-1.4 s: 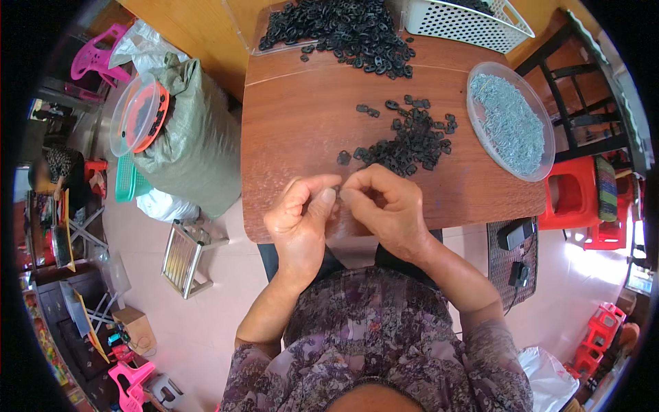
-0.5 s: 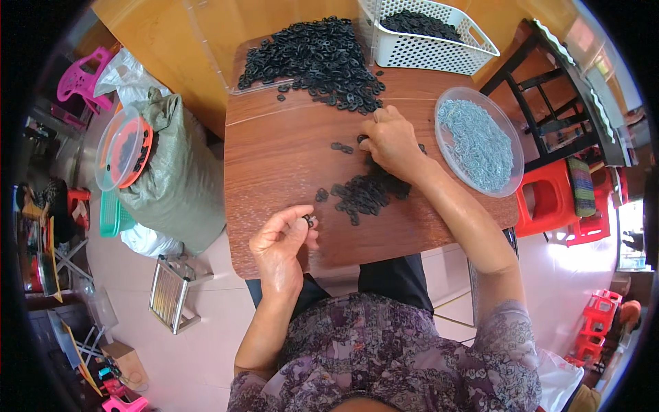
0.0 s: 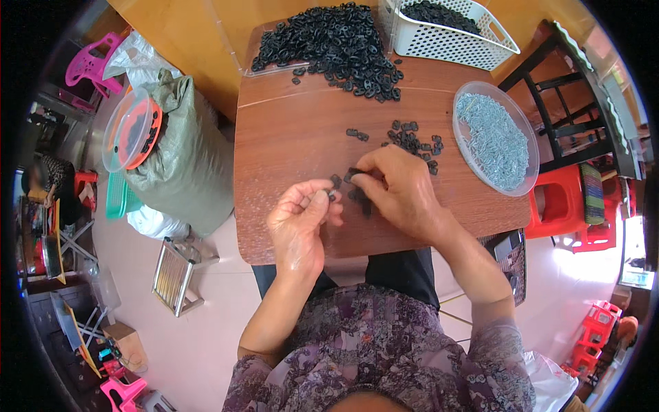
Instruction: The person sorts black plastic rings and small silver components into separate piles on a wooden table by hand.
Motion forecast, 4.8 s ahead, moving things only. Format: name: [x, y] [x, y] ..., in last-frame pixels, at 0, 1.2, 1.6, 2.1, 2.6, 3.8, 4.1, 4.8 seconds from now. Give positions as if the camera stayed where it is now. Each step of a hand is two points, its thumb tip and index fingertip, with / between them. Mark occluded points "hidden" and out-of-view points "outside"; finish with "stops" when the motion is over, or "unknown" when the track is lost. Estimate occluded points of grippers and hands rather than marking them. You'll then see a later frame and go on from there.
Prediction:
small black plastic insert: [329, 194] [334, 219] [328, 221] [323, 219] [325, 217] [325, 219] [327, 216] [332, 224]
black oval plastic ring: [353, 173] [344, 196] [334, 204] [327, 208] [328, 208] [327, 217] [329, 215] [332, 222]
left hand: [323, 191]/[326, 185] [326, 217]/[321, 208] [322, 219]/[308, 204] [316, 220]/[304, 205] [319, 221]/[308, 208] [321, 220]/[323, 204] [318, 221]/[319, 203] [325, 229]/[323, 209]
right hand: [363, 179]/[366, 170] [356, 190]/[350, 187] [347, 197]/[341, 193] [338, 207]/[336, 201] [338, 208]/[335, 202] [340, 231]/[340, 208] [335, 231]/[336, 208] [338, 235]/[341, 214]

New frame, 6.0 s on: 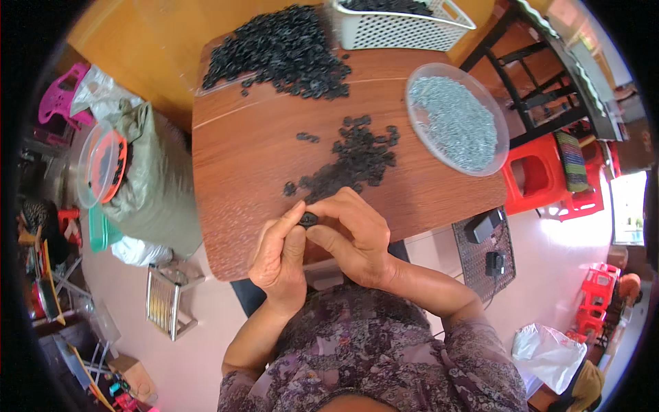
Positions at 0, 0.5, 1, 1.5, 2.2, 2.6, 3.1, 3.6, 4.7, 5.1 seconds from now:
small black plastic insert: [308, 220] outside hidden hidden hidden hidden hidden hidden hidden hidden
black oval plastic ring: [308, 219] outside hidden hidden hidden hidden hidden hidden hidden hidden
small black plastic insert: [302, 136] [309, 140] [308, 174] [309, 218] hidden hidden hidden [341, 244] [312, 233] [308, 233]
small silver metal pin: hidden hidden hidden hidden hidden hidden hidden [349, 244] [321, 233] [316, 234]
left hand: [300, 228]/[298, 209] [299, 140]/[305, 128] [283, 153]/[289, 144] [305, 216]/[297, 214] [330, 233]/[335, 233] [356, 242]/[356, 243] [347, 245]/[349, 246] [333, 237]/[338, 238] [309, 235]/[314, 225] [305, 236]/[311, 229]
right hand: [318, 225]/[316, 208] outside [470, 19]/[466, 10] [424, 112]/[426, 113] [419, 138]/[424, 138] [373, 244]/[377, 241] [364, 252]/[365, 245] [356, 246]/[360, 241] [330, 236]/[330, 233] [324, 236]/[321, 234]

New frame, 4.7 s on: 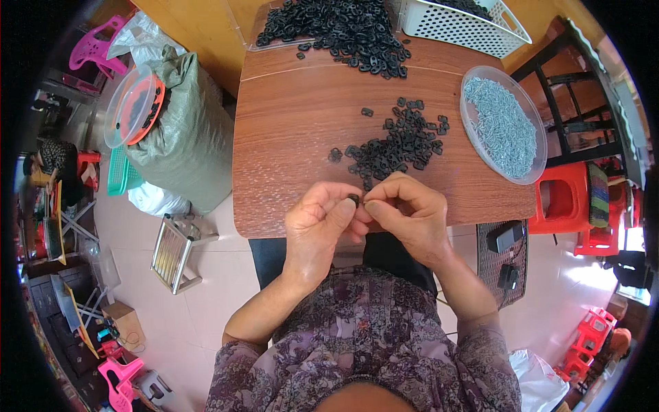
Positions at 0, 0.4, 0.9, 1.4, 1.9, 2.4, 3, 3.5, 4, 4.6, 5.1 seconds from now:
small black plastic insert: [353, 199] [349, 198] [351, 202] [344, 203] [325, 175] [312, 167] [311, 172] [320, 164] [330, 176] [294, 177] [306, 193]
small silver metal pin: [362, 201] [356, 201] [355, 204] [347, 204] [331, 175] [318, 168] [317, 172] [327, 164] [338, 177] [302, 174] [309, 186]
black oval plastic ring: hidden hidden hidden hidden hidden hidden [398, 93] [383, 130] [356, 168] [329, 177] [323, 175]
left hand: [350, 200]/[356, 192] [345, 201]/[352, 195] [348, 205]/[352, 198] [341, 208]/[348, 195] [320, 176]/[325, 169] [309, 166]/[312, 161] [305, 171]/[310, 165] [316, 164]/[319, 160] [321, 175]/[327, 170] [287, 178]/[290, 170] [298, 192]/[300, 182]
right hand: [370, 206]/[371, 202] [364, 205]/[361, 202] [362, 206]/[361, 206] [357, 202]/[360, 201] [389, 110]/[384, 96] [414, 78]/[399, 64] [398, 98]/[402, 87] [386, 133]/[385, 122] [362, 172]/[355, 158] [337, 181]/[335, 168] [333, 173]/[325, 165]

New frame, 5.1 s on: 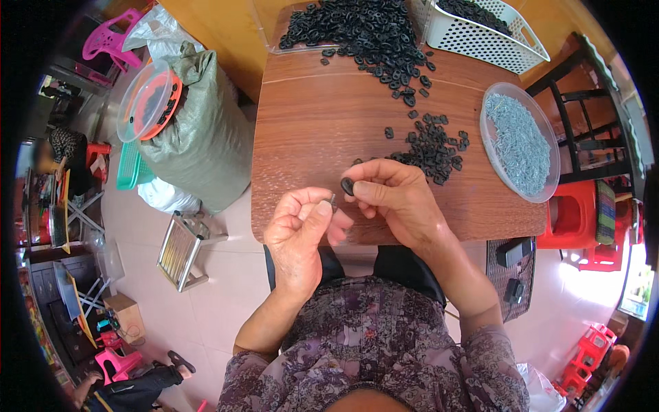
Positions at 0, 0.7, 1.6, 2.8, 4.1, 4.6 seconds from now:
black oval plastic ring: [347, 186] [337, 194] [334, 195] [341, 200] stops
left hand: [323, 203]/[324, 192] [329, 207]/[321, 183] [329, 205]/[324, 178] [332, 214]/[327, 188] stops
right hand: [358, 186]/[350, 176] [348, 193]/[339, 185] [348, 199]/[341, 187] [349, 215]/[345, 186] [354, 207]/[348, 194] [350, 218]/[348, 192]

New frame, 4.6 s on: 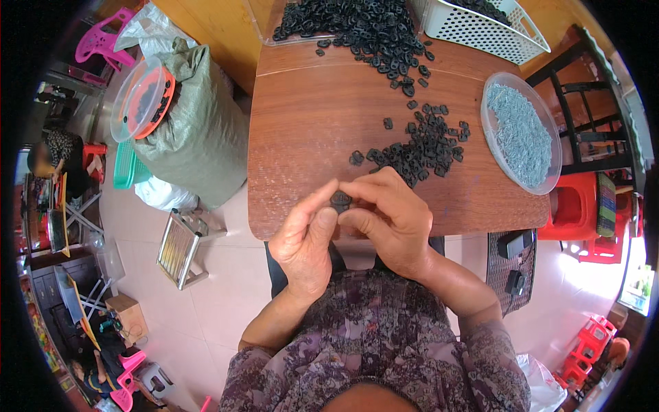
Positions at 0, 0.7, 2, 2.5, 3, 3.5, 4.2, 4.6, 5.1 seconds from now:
small bunch of black oval rings: hidden hidden hidden hidden [408, 72] [406, 91] [390, 101] stops
left hand: [334, 214]/[325, 187] [336, 214]/[333, 194] [336, 361]/[347, 357] [382, 285]/[401, 280] [343, 153]/[345, 141] [386, 96]/[402, 82] [355, 119]/[363, 103] [362, 144]/[364, 132] [389, 155]/[386, 141]
right hand: [349, 214]/[347, 188] [348, 210]/[353, 189] [503, 21]/[503, 18] [442, 65]/[434, 55] [428, 78]/[417, 70] [428, 88]/[414, 79] [411, 115]/[410, 104] [411, 117]/[415, 114] [404, 151]/[399, 155]

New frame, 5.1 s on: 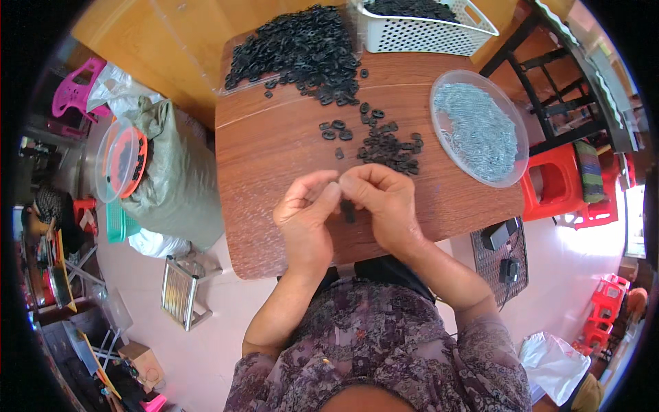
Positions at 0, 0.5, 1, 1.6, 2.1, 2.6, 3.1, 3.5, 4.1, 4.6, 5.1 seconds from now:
small black plastic insert: [339, 183] [322, 214] [330, 218] [329, 219] [327, 219] [327, 221] [326, 222] [331, 224] [357, 218] [343, 218] [339, 220]
left hand: [334, 187]/[331, 174] [321, 213]/[321, 208] [331, 217]/[332, 212] stops
right hand: [347, 181]/[344, 185] [445, 145]/[447, 140] [455, 133]/[449, 129] [455, 133]/[442, 129] [455, 131]/[447, 128] [436, 122]/[438, 116] [433, 122]/[436, 119] [440, 121]/[443, 122] [377, 221]/[382, 222] [367, 227]/[370, 224] [364, 231]/[366, 227]

